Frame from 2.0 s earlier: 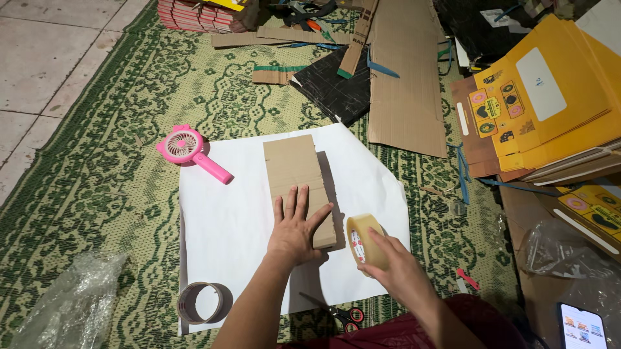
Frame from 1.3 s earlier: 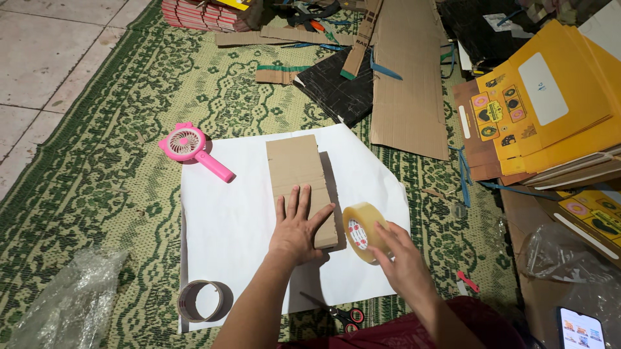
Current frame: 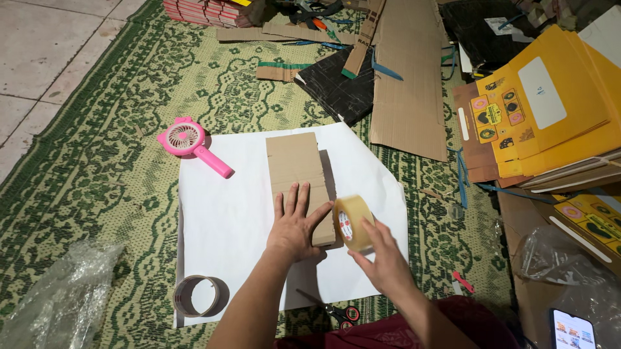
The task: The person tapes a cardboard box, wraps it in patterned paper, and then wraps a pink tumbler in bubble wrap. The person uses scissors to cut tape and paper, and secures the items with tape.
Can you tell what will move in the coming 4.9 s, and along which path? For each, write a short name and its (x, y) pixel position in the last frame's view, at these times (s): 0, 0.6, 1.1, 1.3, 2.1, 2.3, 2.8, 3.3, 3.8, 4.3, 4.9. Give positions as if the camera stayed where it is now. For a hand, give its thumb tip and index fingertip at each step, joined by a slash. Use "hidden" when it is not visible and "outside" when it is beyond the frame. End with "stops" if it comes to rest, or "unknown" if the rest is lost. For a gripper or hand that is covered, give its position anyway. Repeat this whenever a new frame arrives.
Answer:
clear packing tape roll: (354, 223) (354, 220) (350, 211) (353, 213) (354, 217) (355, 219) (368, 240) (366, 239) (364, 239) (357, 243) (359, 242)
right hand: (353, 252)/(364, 220) (354, 247)/(359, 218) (341, 240)/(350, 208) (346, 237)/(353, 208) (355, 227)/(355, 220) (365, 241)/(363, 222) (368, 256)/(361, 225) (369, 258)/(374, 235) (362, 266)/(369, 236) (356, 276)/(361, 235) (356, 273)/(367, 238)

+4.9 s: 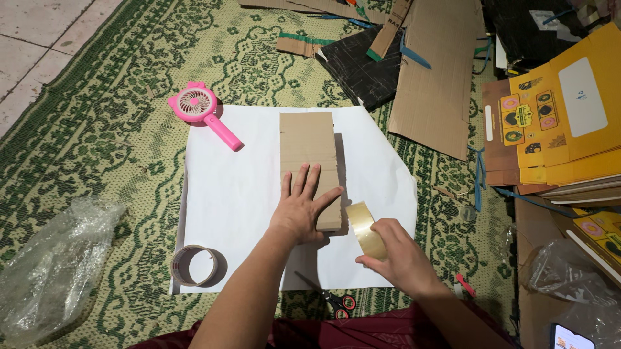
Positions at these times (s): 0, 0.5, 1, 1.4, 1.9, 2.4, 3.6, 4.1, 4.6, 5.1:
left hand: (321, 242)/(341, 186) (321, 241)/(340, 186) (320, 240)/(340, 185) (321, 240)/(342, 187) (324, 241)/(342, 185) (322, 241)/(341, 186) (321, 240)/(341, 186) (322, 242)/(349, 195) stops
right hand: (359, 261)/(374, 227) (363, 257)/(382, 229) (365, 254)/(378, 219) (390, 225)/(389, 220) (388, 211)/(390, 206) (383, 216)/(379, 197) (386, 199)/(383, 197) (369, 217)/(366, 212) (380, 209)/(386, 185) (361, 225)/(363, 226)

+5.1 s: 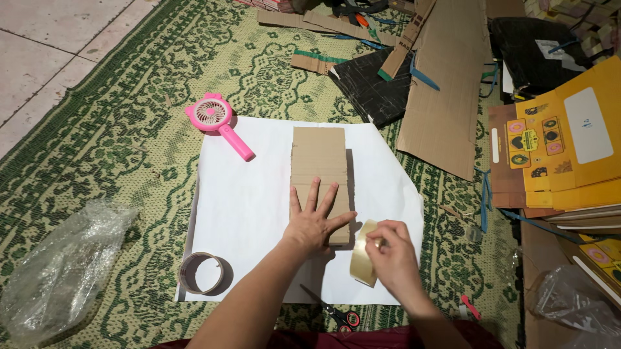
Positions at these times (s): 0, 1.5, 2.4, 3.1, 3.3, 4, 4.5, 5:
clear packing tape roll: (366, 254) (387, 249) (385, 252) (383, 252) (384, 251) (384, 254) (379, 241) (381, 239)
right hand: (367, 241)/(368, 242) (389, 239)/(400, 230) (377, 260)/(399, 238) (377, 260)/(394, 241) (379, 258)/(394, 258) (398, 242)/(400, 242) (397, 227)/(398, 221) (394, 225)/(390, 220)

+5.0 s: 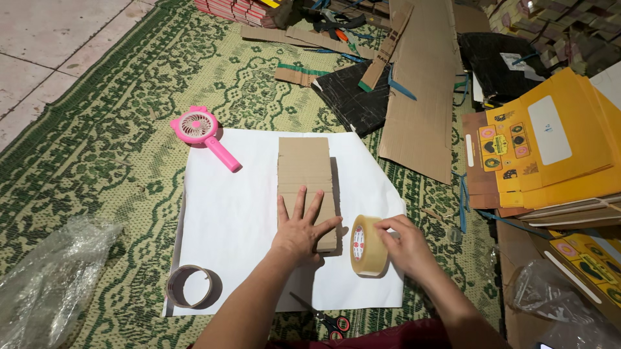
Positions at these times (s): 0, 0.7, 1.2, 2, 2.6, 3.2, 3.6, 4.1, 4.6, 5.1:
clear packing tape roll: (369, 245) (365, 242) (364, 214) (271, 146) (331, 193) (321, 166) (323, 173) (324, 173) (321, 177) (317, 174)
brown cardboard box: (307, 193) (306, 194) (308, 197) (313, 211) (315, 201) (311, 201) (313, 203) stops
left hand: (317, 266)/(339, 218) (317, 266)/(341, 218) (320, 265)/(342, 219) (330, 258)/(346, 224) (326, 259)/(342, 224) (339, 234)/(347, 219) (341, 231)/(348, 218) (341, 235)/(348, 220) stops
right hand: (381, 231)/(377, 227) (381, 230)/(379, 224) (358, 176)/(359, 178) (293, 140)/(291, 141) (320, 144)/(317, 149) (298, 139)/(300, 140) (300, 144)/(303, 146) (305, 146)/(304, 147) (305, 157)/(302, 159) (306, 158)/(304, 159)

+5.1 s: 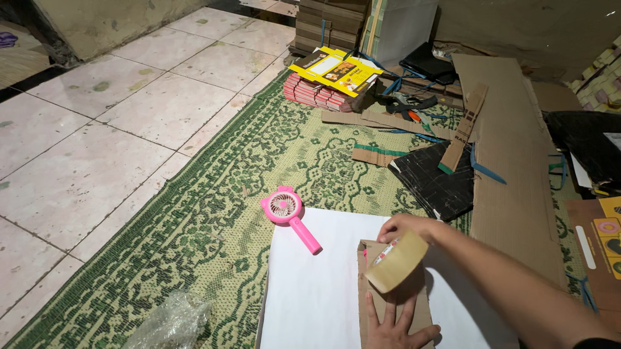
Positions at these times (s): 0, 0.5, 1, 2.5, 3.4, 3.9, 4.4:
clear packing tape roll: (396, 262) (393, 264) (391, 264) (390, 269) (394, 274) (398, 276) (397, 267)
left hand: (432, 348)/(437, 325) (423, 346)/(431, 324) (424, 347)/(426, 321) outside/(421, 314) (358, 223)/(350, 214) (373, 208)/(380, 227) (386, 239)/(375, 231)
right hand: (384, 242)/(381, 243) (374, 233)/(386, 243) (388, 253)/(380, 239) (399, 257)/(414, 245) (412, 294)/(413, 269) (413, 292)/(414, 269) (420, 275)/(411, 265)

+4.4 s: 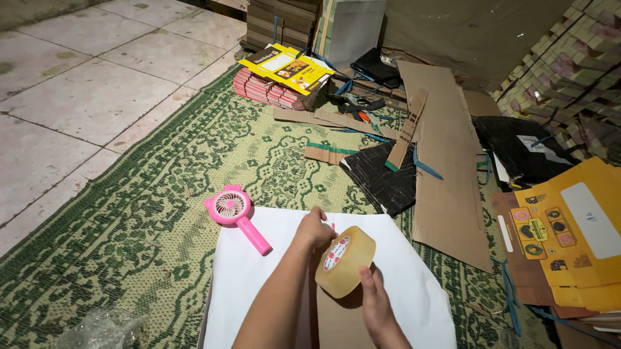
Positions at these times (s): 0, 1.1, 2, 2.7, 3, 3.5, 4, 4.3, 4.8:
clear packing tape roll: (345, 262) (354, 274) (353, 298) outside outside outside outside stops
brown cardboard box: (343, 304) (340, 318) (336, 313) (348, 312) (347, 312) (348, 302) (347, 305) stops
left hand: (336, 235)/(325, 227) (329, 242)/(334, 239) (348, 245)/(335, 246) (350, 246)/(337, 244) (350, 246)/(335, 243) (348, 245)/(333, 239) stops
right hand: (366, 267)/(358, 258) (368, 270)/(375, 249) (344, 309)/(364, 264) outside outside outside outside outside outside

